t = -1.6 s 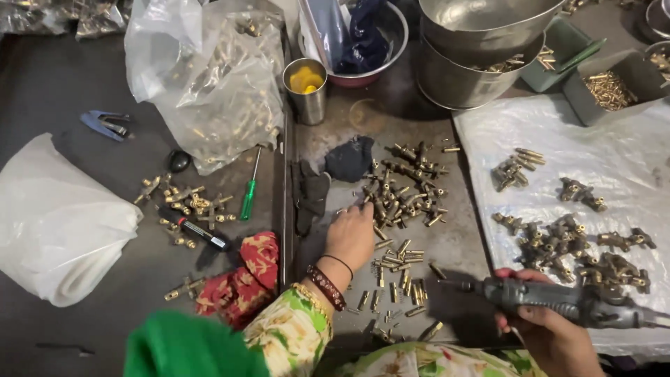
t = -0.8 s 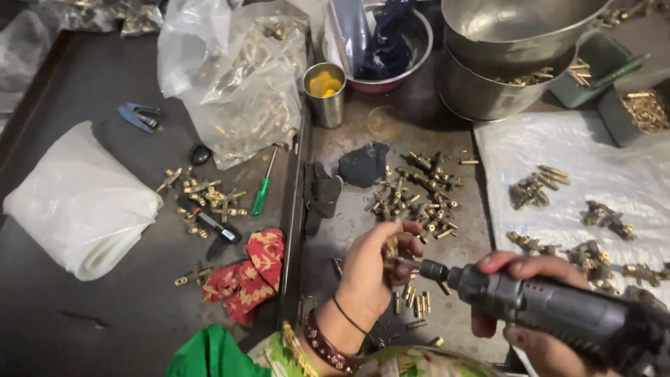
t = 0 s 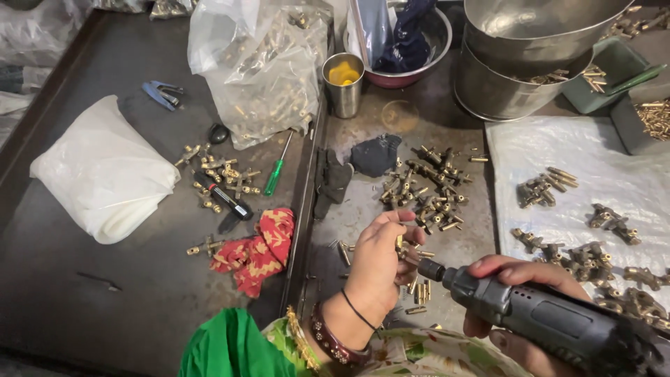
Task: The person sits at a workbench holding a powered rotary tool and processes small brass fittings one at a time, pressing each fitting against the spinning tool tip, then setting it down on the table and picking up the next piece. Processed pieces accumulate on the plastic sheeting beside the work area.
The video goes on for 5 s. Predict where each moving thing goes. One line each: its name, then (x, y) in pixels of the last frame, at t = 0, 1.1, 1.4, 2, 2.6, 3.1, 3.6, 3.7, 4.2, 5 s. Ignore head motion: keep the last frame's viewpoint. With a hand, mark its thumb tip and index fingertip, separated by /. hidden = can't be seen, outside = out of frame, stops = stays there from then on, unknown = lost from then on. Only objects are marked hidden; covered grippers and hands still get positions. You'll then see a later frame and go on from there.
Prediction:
grey powered rotary tool: (550, 317) (487, 349) (490, 337) (564, 342) (562, 337) (576, 340) (619, 333) (609, 326) (576, 345) (533, 350)
brass valve fitting: (403, 249) (407, 258) (403, 252) (392, 245) (461, 251) (506, 255) stops
left hand: (401, 231)/(408, 217) (407, 237)/(419, 230) (401, 232)/(409, 223) (411, 245)/(407, 215) (466, 265)/(454, 240) (415, 247)/(424, 239) (432, 222)/(439, 228) (427, 221)/(437, 224) (413, 233)/(421, 221) (409, 239)/(421, 230)
right hand: (498, 330)/(510, 276) (470, 372)/(435, 323) (480, 342)/(447, 306) (508, 337)/(510, 298) (521, 345)/(523, 308) (538, 348)/(538, 312) (548, 345)/(566, 292) (538, 339)/(562, 287) (513, 345)/(526, 298) (488, 349)/(482, 318)

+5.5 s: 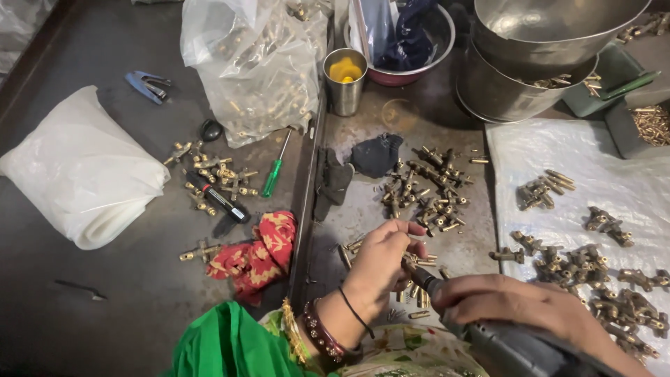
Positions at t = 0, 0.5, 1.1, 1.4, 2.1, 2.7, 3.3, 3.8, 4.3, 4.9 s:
grey powered rotary tool: (513, 346) (557, 320) (569, 341) (575, 322) (563, 316) (565, 311) (575, 316) (657, 310) (604, 329) (640, 353)
brass valve fitting: (408, 260) (394, 245) (426, 253) hidden hidden (445, 291) stops
brass valve fitting: hidden hidden hidden hidden hidden hidden (395, 197) (424, 198) (416, 230) (402, 278)
left hand: (405, 239)/(420, 233) (395, 226)/(402, 227) (443, 261)/(428, 248) (431, 268)/(416, 265) (463, 278)/(443, 263) (438, 255)/(441, 241) (391, 194)/(386, 194) (420, 194)/(423, 206) (399, 320)/(407, 301) (416, 301)/(427, 285)
right hand: (487, 338)/(464, 315) (508, 327)/(513, 287) (530, 350)/(527, 312) (551, 342)/(544, 304) (557, 325)/(550, 292) (550, 324)/(544, 285) (556, 328)/(552, 291) (616, 336)/(635, 280) (582, 355)/(579, 302) outside

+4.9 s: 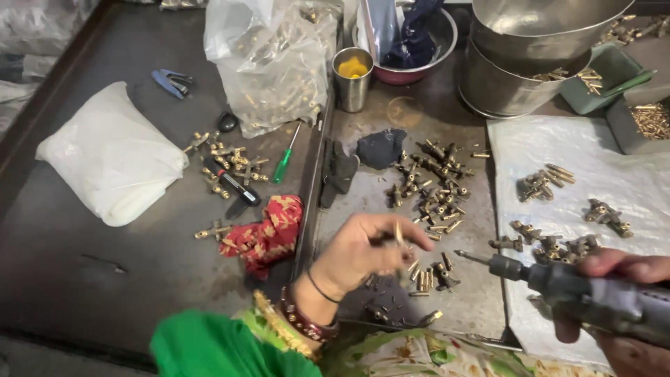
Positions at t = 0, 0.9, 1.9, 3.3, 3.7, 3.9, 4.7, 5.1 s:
grey powered rotary tool: (612, 301) (551, 291) (523, 226) (527, 229) (539, 241) (537, 244) (557, 253) (553, 262)
brass valve fitting: (399, 241) (404, 228) (401, 209) (404, 208) (409, 209) (408, 211) (409, 222) (410, 225)
left hand: (410, 261)/(422, 248) (403, 204)/(425, 211) (398, 192)/(406, 185) (396, 191)/(403, 185) (402, 191)/(410, 186) (402, 190)/(411, 186) (401, 201)/(407, 196) (406, 206)/(411, 198)
right hand: (639, 317)/(640, 274) (496, 306)/(514, 253) (484, 249)/(494, 203) (482, 234)/(494, 201) (475, 241)/(481, 209) (477, 241)/(485, 208) (496, 254)/(499, 219) (495, 273)/(510, 231)

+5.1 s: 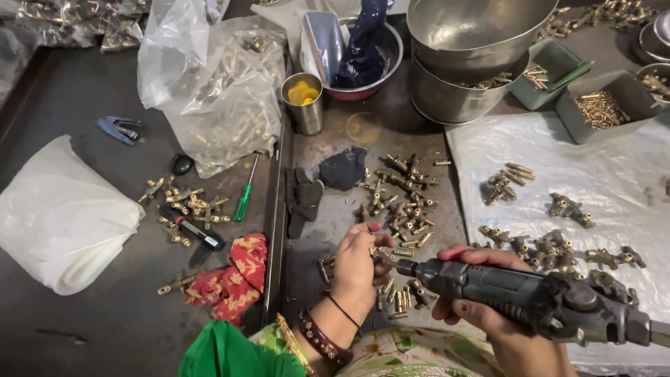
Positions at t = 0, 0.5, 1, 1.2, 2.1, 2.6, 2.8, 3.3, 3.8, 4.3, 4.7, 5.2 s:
grey powered rotary tool: (513, 292) (512, 295) (504, 311) (490, 321) (498, 320) (512, 312) (510, 310) (511, 334) (514, 293) (506, 278) (495, 305) (495, 309)
brass valve fitting: (378, 256) (381, 258) (385, 260) (384, 264) (382, 265) (381, 263) (382, 263) (386, 269) (380, 261) (366, 251) (371, 252) (374, 254)
left hand: (371, 238)/(376, 227) (375, 241)/(380, 230) (382, 244)/(387, 233) (382, 245)/(390, 236) (380, 248)/(384, 242) (379, 246)/(385, 237) (380, 247)/(384, 236) (386, 250)/(394, 240) (376, 242)/(381, 226) (359, 234)/(360, 219) (362, 235)/(365, 220) (365, 239)/(367, 224)
right hand: (460, 309)/(469, 262) (458, 314)/(466, 264) (449, 326)/(452, 274) (441, 325)/(437, 280) (455, 329)/(443, 292) (453, 323)/(457, 278) (451, 319)/(457, 275) (475, 338)/(453, 308) (466, 321)/(464, 264) (461, 288)/(452, 246) (443, 326)/(450, 269) (441, 316)/(445, 270)

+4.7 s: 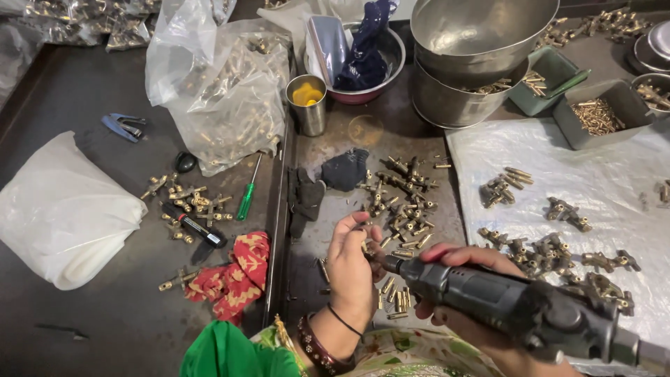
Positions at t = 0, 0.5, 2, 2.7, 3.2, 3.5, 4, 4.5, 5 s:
grey powered rotary tool: (492, 298) (492, 303) (500, 316) (539, 307) (547, 316) (547, 302) stops
brass valve fitting: (370, 249) (372, 252) (373, 257) (362, 247) (381, 272) (356, 246) (338, 256) (343, 254) (354, 258)
left hand: (360, 232)/(363, 217) (363, 236)/(365, 222) (369, 241)/(371, 225) (378, 235)/(367, 201) (394, 250)/(390, 230) (368, 239)/(362, 223) (350, 250)/(343, 233) (364, 248)/(353, 231) (381, 254)/(380, 239)
right hand: (441, 320)/(448, 264) (439, 311)/(442, 265) (443, 325)/(450, 276) (497, 324)/(502, 279) (525, 323)/(522, 291) (523, 311)/(517, 281) stops

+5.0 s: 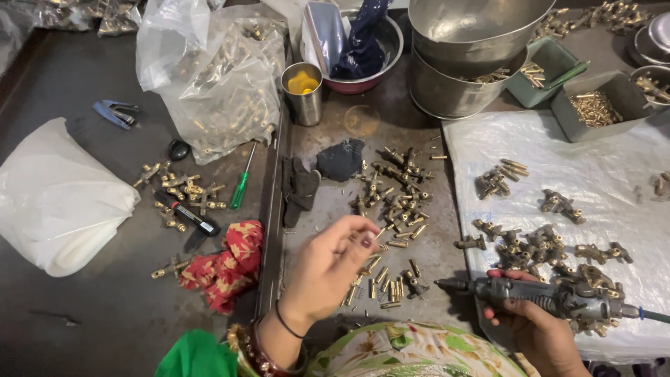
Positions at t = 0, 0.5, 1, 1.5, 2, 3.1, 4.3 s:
grey powered rotary tool: (534, 296) (536, 296) (533, 294) (531, 285) (532, 249) (533, 251) (533, 260)
brass valve fitting: (360, 206) (360, 206) (365, 193) (361, 194) (359, 223) (354, 257) (356, 240)
left hand: (371, 243)/(371, 229) (408, 242)/(394, 223) (364, 202)/(362, 187) (360, 206)/(354, 195) (361, 201)/(367, 221) (366, 239)/(399, 241) (363, 219)/(393, 223)
right hand: (512, 302)/(507, 274) (516, 300)/(509, 271) (511, 303)/(503, 273) (509, 295)/(503, 265) (497, 276)/(497, 226) (505, 261)/(484, 229) (507, 273)/(499, 230)

